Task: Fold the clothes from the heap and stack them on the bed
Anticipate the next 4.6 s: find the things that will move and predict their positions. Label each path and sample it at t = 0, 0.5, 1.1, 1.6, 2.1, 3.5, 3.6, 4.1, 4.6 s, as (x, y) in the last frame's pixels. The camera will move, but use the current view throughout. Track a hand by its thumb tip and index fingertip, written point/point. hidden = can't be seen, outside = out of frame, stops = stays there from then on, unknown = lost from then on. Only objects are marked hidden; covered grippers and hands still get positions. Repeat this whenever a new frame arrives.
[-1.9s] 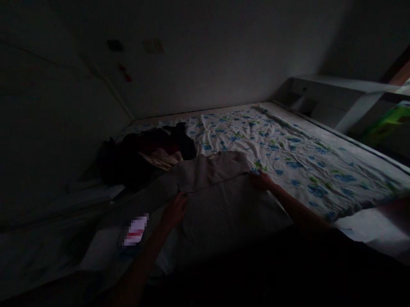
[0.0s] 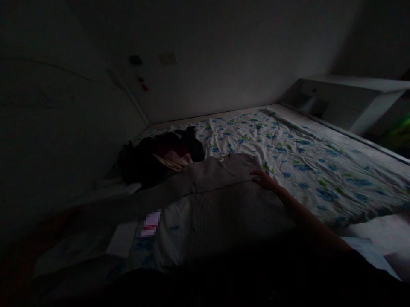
gray knit sweater: (229, 203) (233, 202) (229, 201) (230, 202) (230, 203) (230, 199) (232, 201) (230, 176) (233, 194)

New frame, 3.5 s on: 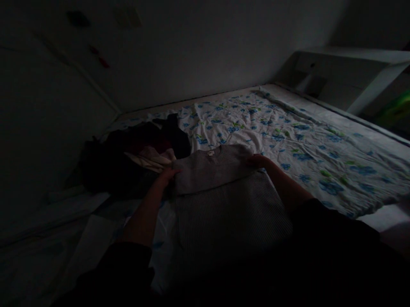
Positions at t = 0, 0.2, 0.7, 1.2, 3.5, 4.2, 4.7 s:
gray knit sweater: (223, 200) (225, 200) (221, 177) (226, 197) (227, 196) (228, 217) (227, 218)

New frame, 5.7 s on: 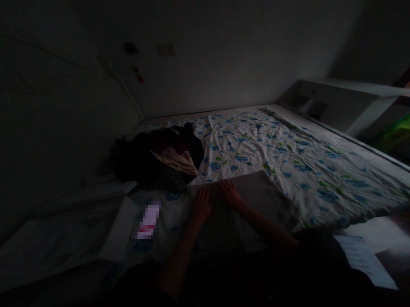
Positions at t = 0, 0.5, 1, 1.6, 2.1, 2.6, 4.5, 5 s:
left hand: (213, 199)/(209, 188) (214, 200)/(206, 188) (212, 196)/(206, 188) (201, 190)/(200, 187) (194, 186)/(190, 187) (196, 187)/(191, 185) (200, 234)/(204, 233) (194, 209)/(189, 205)
right hand: (220, 192)/(217, 182) (230, 190)/(232, 181) (255, 179)/(256, 175) (235, 182)/(236, 180) (259, 177)/(264, 176) (261, 174)/(264, 177) unknown

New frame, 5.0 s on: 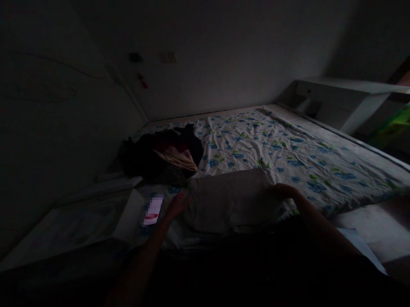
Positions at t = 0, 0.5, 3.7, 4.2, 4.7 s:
gray knit sweater: (232, 200) (233, 201) (307, 174) stops
left hand: (193, 201)/(189, 197) (195, 202)/(191, 189) (185, 207)/(186, 200) (186, 212)/(192, 206) (191, 215)/(195, 206)
right hand: (266, 192)/(269, 193) (259, 186)/(265, 179) (198, 172)/(202, 173) (195, 165)/(196, 166) (185, 171)/(185, 172)

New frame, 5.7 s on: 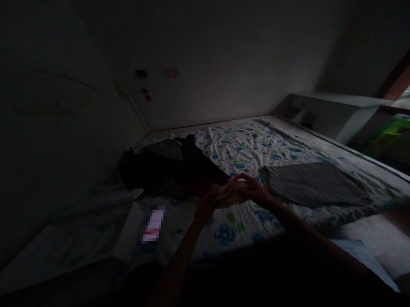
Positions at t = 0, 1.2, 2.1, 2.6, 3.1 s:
beige garment: (229, 194) (225, 195) (239, 206) (239, 206) (227, 161)
dark red garment: (202, 188) (245, 230) stops
left hand: (217, 199)/(218, 190) (210, 163)/(209, 171) (230, 199)/(230, 196) (229, 196)/(229, 182) (185, 139)/(188, 135)

